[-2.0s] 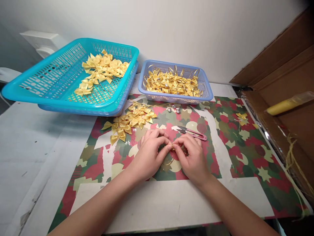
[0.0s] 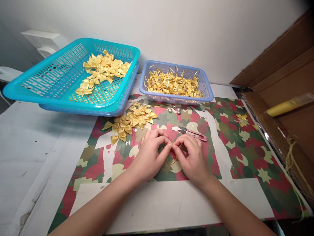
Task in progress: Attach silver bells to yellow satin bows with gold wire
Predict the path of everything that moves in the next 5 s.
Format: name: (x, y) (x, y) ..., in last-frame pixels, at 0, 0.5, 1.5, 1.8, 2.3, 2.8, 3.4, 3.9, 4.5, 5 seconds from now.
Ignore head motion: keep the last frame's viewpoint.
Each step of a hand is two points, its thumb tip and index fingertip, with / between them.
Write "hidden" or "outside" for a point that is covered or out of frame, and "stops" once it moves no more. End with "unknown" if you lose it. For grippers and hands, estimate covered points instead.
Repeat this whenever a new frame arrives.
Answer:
yellow satin bow with gold wire loop: (172, 148) (172, 149) (171, 146) (172, 145) (170, 146) (168, 156) (174, 156) (171, 154) (169, 152) (168, 152)
left hand: (170, 144)/(170, 150) (170, 144)/(170, 151) (170, 150)/(172, 147) (170, 150)/(172, 147) (169, 149)/(173, 149) (175, 155)/(173, 161) (180, 154)/(180, 157) (175, 153)/(180, 153) (174, 150)/(176, 154) (174, 149)/(175, 154)
right hand: (175, 145)/(176, 150) (176, 145)/(176, 150) (179, 146)/(178, 149) (175, 152)/(179, 146) (177, 149)/(175, 154) (179, 153)/(178, 159) (186, 152)/(182, 158) (180, 151)/(179, 159) (177, 152)/(177, 154) (180, 150)/(183, 145)

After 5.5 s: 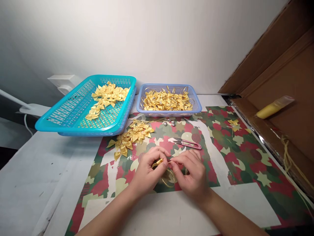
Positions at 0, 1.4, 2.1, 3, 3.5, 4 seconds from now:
left hand: (167, 160)/(167, 169) (169, 162)/(174, 161) (170, 160)/(173, 160) stops

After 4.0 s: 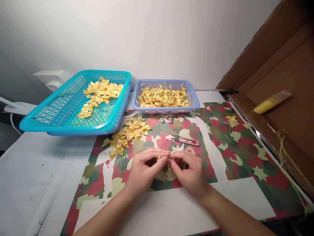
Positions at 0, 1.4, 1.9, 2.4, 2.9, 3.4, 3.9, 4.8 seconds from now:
left hand: (167, 158)/(172, 156) (168, 159)/(171, 160) (165, 159)/(168, 161) stops

